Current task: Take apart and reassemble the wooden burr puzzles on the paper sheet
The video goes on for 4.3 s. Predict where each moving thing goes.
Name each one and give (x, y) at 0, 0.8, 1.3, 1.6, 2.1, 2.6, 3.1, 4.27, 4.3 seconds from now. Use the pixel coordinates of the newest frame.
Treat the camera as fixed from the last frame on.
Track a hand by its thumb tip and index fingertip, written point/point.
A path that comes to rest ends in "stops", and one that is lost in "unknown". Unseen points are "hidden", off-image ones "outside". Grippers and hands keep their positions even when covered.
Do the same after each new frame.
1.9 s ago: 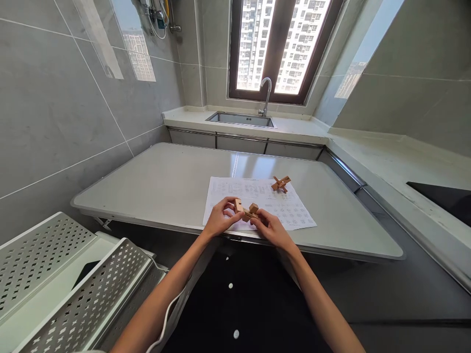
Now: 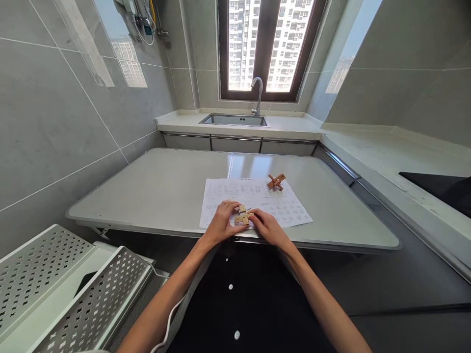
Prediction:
light wooden notched block: (241, 215) (240, 217) (241, 218) (241, 220) (237, 214) (216, 202) (222, 206) (212, 194) (212, 192)
light wooden notched block: (244, 215) (243, 216) (244, 218) (244, 220) (241, 215) (230, 206) (230, 206) (217, 193) (216, 191)
light wooden notched key block: (246, 216) (245, 217) (246, 218) (246, 220) (246, 213) (242, 203) (236, 202) (221, 191) (220, 189)
left hand: (249, 226)/(244, 208) (248, 229)/(244, 208) (245, 228)/(244, 211) (245, 228)/(244, 211) (240, 221)/(243, 207) (220, 210)/(216, 198) (227, 214)/(221, 203) (223, 197)/(218, 188) (222, 196)/(217, 187)
right hand: (250, 216)/(246, 218) (249, 215)/(254, 226) (250, 213)/(255, 225) (249, 212)/(255, 225) (245, 204)/(253, 220) (248, 196)/(253, 210) (241, 204)/(242, 204) (242, 208)/(239, 205) (242, 208)/(239, 205)

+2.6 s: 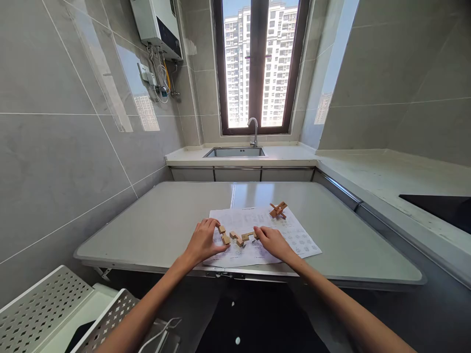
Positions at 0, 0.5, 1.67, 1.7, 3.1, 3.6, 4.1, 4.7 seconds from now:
light wooden notched block: (223, 234) (228, 238) (219, 226) (218, 224) (215, 220) stops
light wooden notched block: (236, 238) (236, 238) (223, 225) (222, 223) (219, 218) stops
light wooden notched key block: (248, 235) (242, 234) (227, 223) (225, 221) (223, 216) stops
brown wooden plate with closed slot: (278, 210) (278, 210) (278, 210) (278, 210) (276, 210) (248, 239) (252, 242) (261, 243)
brown wooden notched plate: (278, 210) (278, 210) (278, 210) (278, 210) (276, 210) (250, 239) (254, 244) (263, 247)
brown wooden notched plate: (278, 210) (278, 210) (278, 210) (278, 210) (276, 210) (245, 239) (249, 243) (258, 243)
left hand: (227, 243)/(222, 230) (234, 247)/(227, 235) (229, 229)/(224, 219) (228, 227)/(223, 218) (211, 231)/(210, 229) (256, 259)/(251, 223) (257, 259)/(259, 227) (267, 264)/(270, 227)
right hand: (254, 228)/(260, 241) (248, 236)/(249, 235) (249, 240)/(246, 237) (249, 240)/(246, 237) (274, 209)/(276, 208) (256, 238)/(256, 238) (258, 245)/(256, 242) (259, 247)/(256, 243)

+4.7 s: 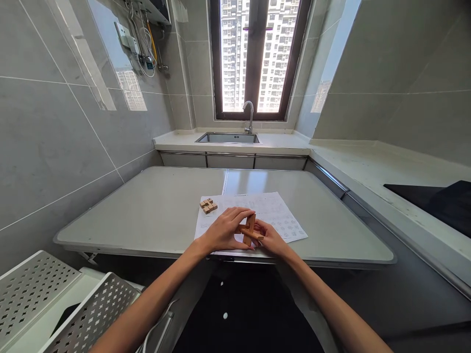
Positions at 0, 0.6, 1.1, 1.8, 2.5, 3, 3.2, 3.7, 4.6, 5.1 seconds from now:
brown wooden plate with closed slot: (249, 229) (243, 219) (230, 213) (230, 218) (227, 210) (233, 190) (235, 189) (238, 198) (237, 201) (234, 199)
brown wooden notched plate: (251, 233) (248, 221) (247, 219) hidden hidden (252, 219) (252, 219) (252, 219) (250, 216) (241, 209)
brown wooden notched plate: (246, 229) (241, 222) (232, 213) (234, 215) (236, 209) (248, 195) (258, 197) (255, 202) (250, 202) (246, 197)
left hand: (254, 249)/(259, 214) (251, 239)/(245, 205) (227, 206)/(237, 204) (223, 208)/(238, 211) (227, 202)/(233, 204) (230, 187)/(237, 191) (236, 189)/(238, 197) (240, 203)/(239, 202) (237, 204)/(239, 203) (240, 218)/(242, 197)
right hand: (247, 233)/(244, 229) (254, 222)/(253, 222) (252, 221)/(250, 212) (239, 222)/(235, 217) (245, 214)/(238, 208) (257, 201)/(253, 200) (263, 207)/(263, 207) (261, 210)/(261, 211) (257, 219)/(253, 210) (244, 211)/(246, 207)

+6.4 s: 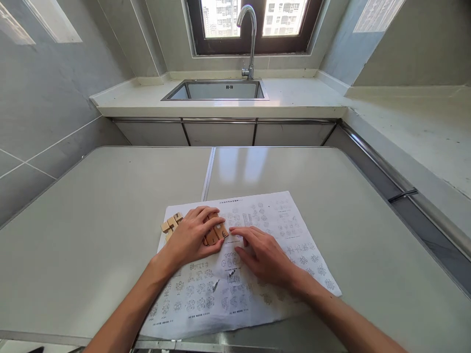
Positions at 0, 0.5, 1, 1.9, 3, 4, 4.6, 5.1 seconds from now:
brown wooden plate with closed slot: (210, 236) (186, 230) (186, 229) (191, 234) (183, 225) stops
brown wooden notched plate: (219, 232) (197, 224) (196, 224) (200, 231) (190, 219) stops
brown wooden notched plate: (224, 229) (206, 220) (204, 220) (208, 227) (196, 214) stops
left hand: (221, 238)/(226, 223) (202, 238)/(202, 208) (195, 241)/(191, 209) (213, 237)/(214, 215) (153, 196)/(156, 204) (162, 201)/(164, 208) stops
right hand: (240, 247)/(231, 235) (241, 247)/(232, 236) (242, 247)/(232, 238) (244, 248)/(233, 239) (254, 226)/(249, 228) (259, 230)/(259, 241) (260, 236)/(264, 247) (258, 236)/(258, 248)

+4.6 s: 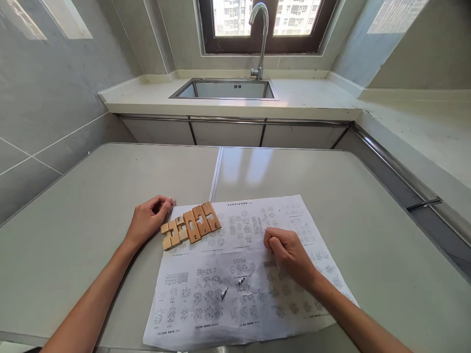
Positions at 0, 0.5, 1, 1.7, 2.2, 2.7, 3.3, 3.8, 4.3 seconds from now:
light wooden notched block: (166, 237) (166, 237) (165, 238) (246, 246) (245, 239) (231, 215) (241, 230) (244, 240) (244, 240)
light wooden notched block: (174, 233) (174, 233) (173, 232) (252, 241) (255, 238) (256, 236) (256, 236) (258, 238) (249, 227)
light wooden notched key block: (182, 228) (182, 228) (181, 228) (259, 239) (263, 238) (267, 228) (271, 212) stops
left hand: (172, 201)/(172, 209) (170, 203)/(171, 208) (185, 244)/(177, 217) (262, 258)/(263, 226) (250, 257)/(246, 224) (220, 206)/(243, 211) (248, 242)/(245, 215) (256, 252)/(261, 227) (256, 247)/(250, 214)
right hand: (272, 241)/(277, 253) (270, 241)/(271, 254) (270, 242)/(270, 254) (281, 228)/(279, 239) (259, 248)/(265, 242) (265, 239)/(271, 238) (275, 221)/(274, 220) stops

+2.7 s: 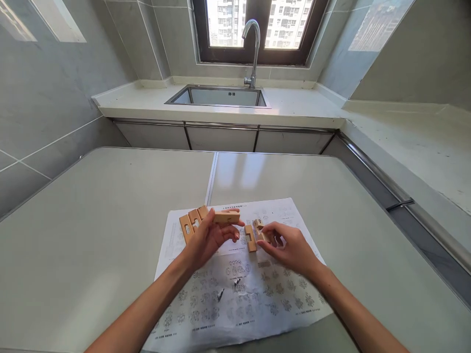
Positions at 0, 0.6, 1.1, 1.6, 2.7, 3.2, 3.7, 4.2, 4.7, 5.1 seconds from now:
light wooden notched block: (227, 218) (237, 231) (240, 241) (240, 241) (240, 241) (240, 241) (240, 241) (240, 241) (243, 245) (257, 239)
light wooden notched block: (250, 238) (250, 238) (253, 240) (244, 229) (253, 224) (251, 237) (253, 241) (238, 220) (234, 217) (246, 232)
light wooden notched key block: (261, 230) (265, 215) (265, 214) (267, 213) (248, 230) (249, 233) (252, 234) (237, 215) (232, 211) (246, 225)
left hand: (216, 210)/(239, 214) (243, 245)/(240, 218) (251, 254)/(256, 229) (251, 248)/(245, 217) (254, 242)/(250, 214) (260, 260)/(253, 224) (263, 268)/(254, 228) (247, 238)/(235, 211) (244, 232)/(230, 206) (254, 252)/(245, 218)
right hand: (259, 241)/(265, 239) (269, 223)/(268, 222) (269, 223)/(268, 221) (270, 223)/(269, 220) (264, 234)/(255, 232) (263, 234)/(262, 231) (263, 233)/(260, 233) (254, 244)/(252, 233) (248, 253)/(247, 246) (264, 239)/(262, 232)

